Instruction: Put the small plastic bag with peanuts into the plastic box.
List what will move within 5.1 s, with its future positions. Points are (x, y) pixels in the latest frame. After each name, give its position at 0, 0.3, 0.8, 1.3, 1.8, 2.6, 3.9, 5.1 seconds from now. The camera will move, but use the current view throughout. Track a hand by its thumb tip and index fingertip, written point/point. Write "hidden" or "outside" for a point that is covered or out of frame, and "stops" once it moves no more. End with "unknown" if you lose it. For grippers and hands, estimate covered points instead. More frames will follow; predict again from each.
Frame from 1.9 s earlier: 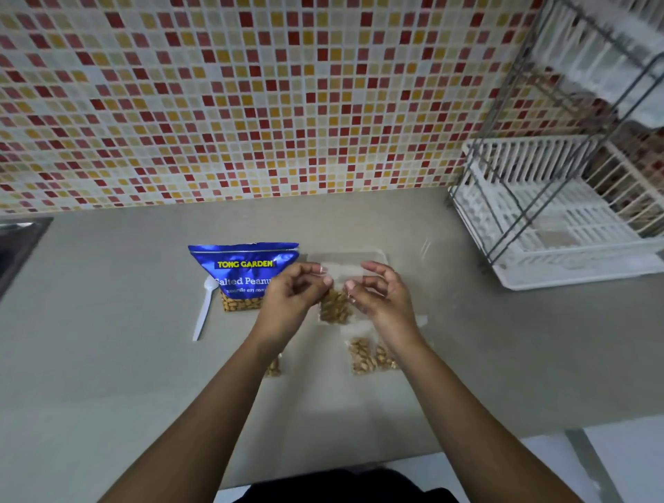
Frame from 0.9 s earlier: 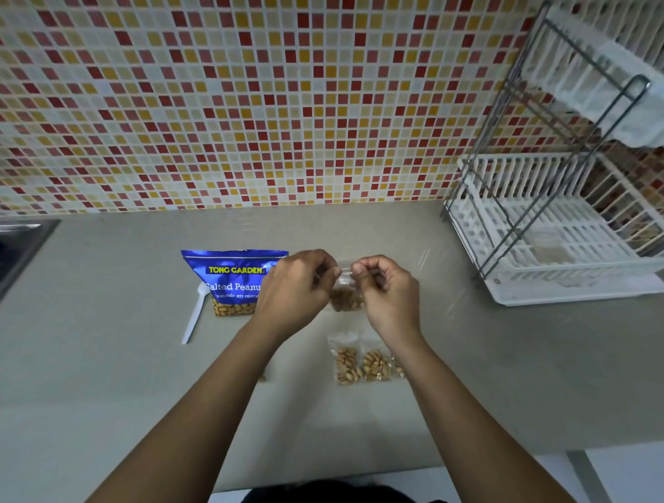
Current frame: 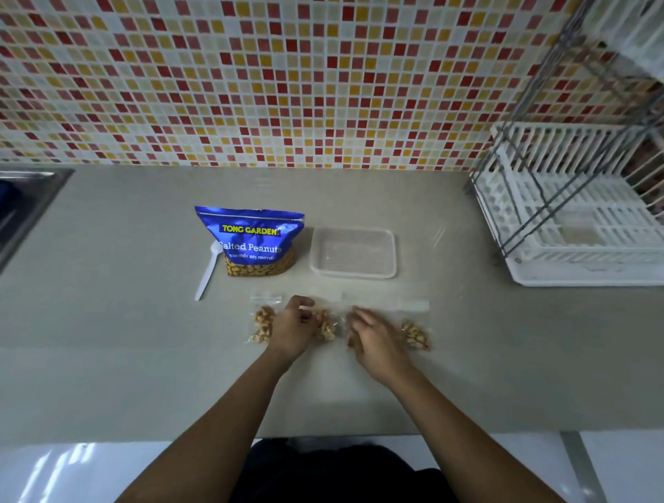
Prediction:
small bag of peanuts: (264, 319) (264, 319) (235, 312) (229, 308) (185, 279) (216, 279) (287, 326) (311, 330)
left hand: (317, 318)/(313, 307) (325, 331)/(324, 313) (251, 305)/(256, 290) (252, 300)/(255, 292) (250, 267)/(253, 256) (264, 257)/(259, 263) (298, 300)/(294, 283) (330, 258)/(320, 250)
right hand: (355, 333)/(347, 314) (354, 341)/(348, 317) (290, 307)/(284, 298) (282, 309)/(278, 292) (275, 269)/(270, 268) (286, 256)/(281, 258) (358, 273)/(365, 267) (404, 267)/(410, 256)

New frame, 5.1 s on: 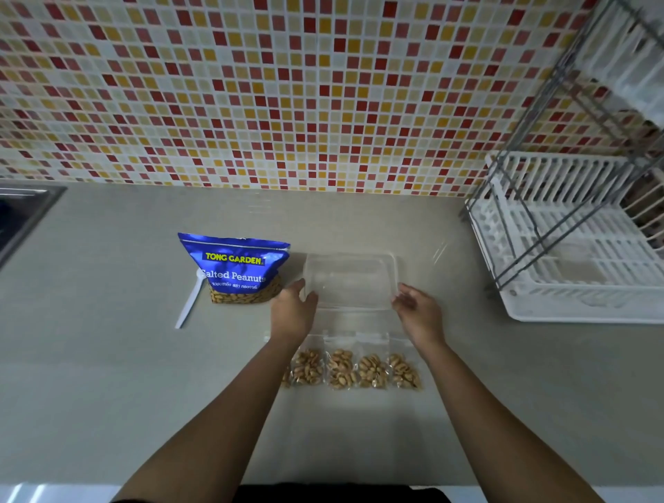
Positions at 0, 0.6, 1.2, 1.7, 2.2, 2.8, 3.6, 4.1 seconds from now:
small bag of peanuts: (339, 365) (339, 365) (339, 365) (339, 365) (357, 354) (351, 350) (384, 355) (371, 301)
small bag of peanuts: (371, 367) (371, 367) (371, 367) (371, 367) (371, 367) (371, 367) (397, 367) (385, 315)
small bag of peanuts: (404, 367) (404, 367) (404, 367) (404, 367) (413, 360) (421, 362) (412, 364) (403, 309)
clear plastic lid: (351, 280) (415, 250) (420, 283) stops
left hand: (315, 290)/(306, 279) (335, 263)/(325, 255) (302, 297)/(303, 277) (320, 315)/(322, 308) (360, 365)/(354, 355) (360, 362)/(347, 325) (387, 363)/(369, 345) (381, 313)/(377, 300)
right hand: (393, 299)/(400, 287) (435, 291)/(459, 269) (428, 312)/(452, 294) (418, 334)/(421, 317) (403, 373)/(411, 360) (410, 379)/(412, 358) (410, 384)/(408, 356) (400, 327)/(397, 296)

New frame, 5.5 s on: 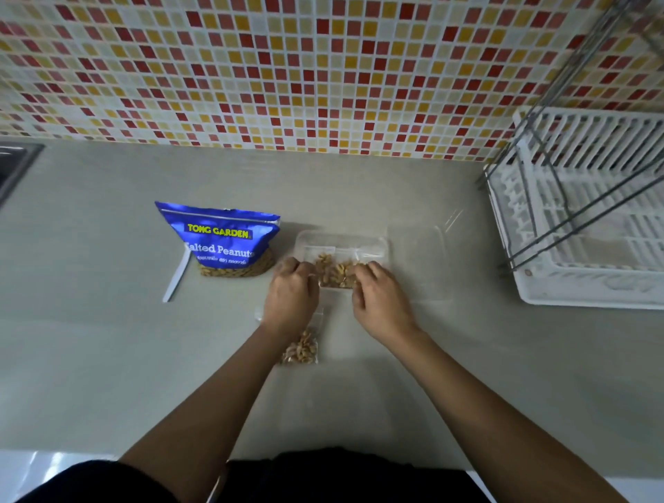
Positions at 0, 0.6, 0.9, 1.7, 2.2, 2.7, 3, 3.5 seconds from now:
small bag of peanuts: (302, 345) (300, 347) (312, 346) (366, 298) (352, 269) (359, 280) stops
small bag of peanuts: hidden (278, 353) (289, 348) (323, 290) (333, 267) (328, 278) stops
clear plastic lid: (418, 263) (418, 263) (418, 263) (418, 263) (418, 263) (419, 258) (418, 263) (377, 267)
clear plastic box: (341, 259) (341, 259) (341, 259) (341, 259) (341, 259) (342, 262) (341, 274) (345, 279)
left hand: (307, 282)/(309, 275) (280, 350)/(273, 331) (285, 353)/(288, 328) (315, 287)/(323, 267) (323, 270)/(327, 259) (309, 273)/(290, 244) (303, 284)/(288, 253) (316, 266)/(304, 248)
right hand: (358, 289)/(351, 277) (311, 358)/(312, 339) (321, 353)/(326, 340) (372, 306)/(367, 284) (364, 278)/(362, 258) (405, 286)/(431, 267) (402, 294)/(439, 274) (422, 259)/(429, 248)

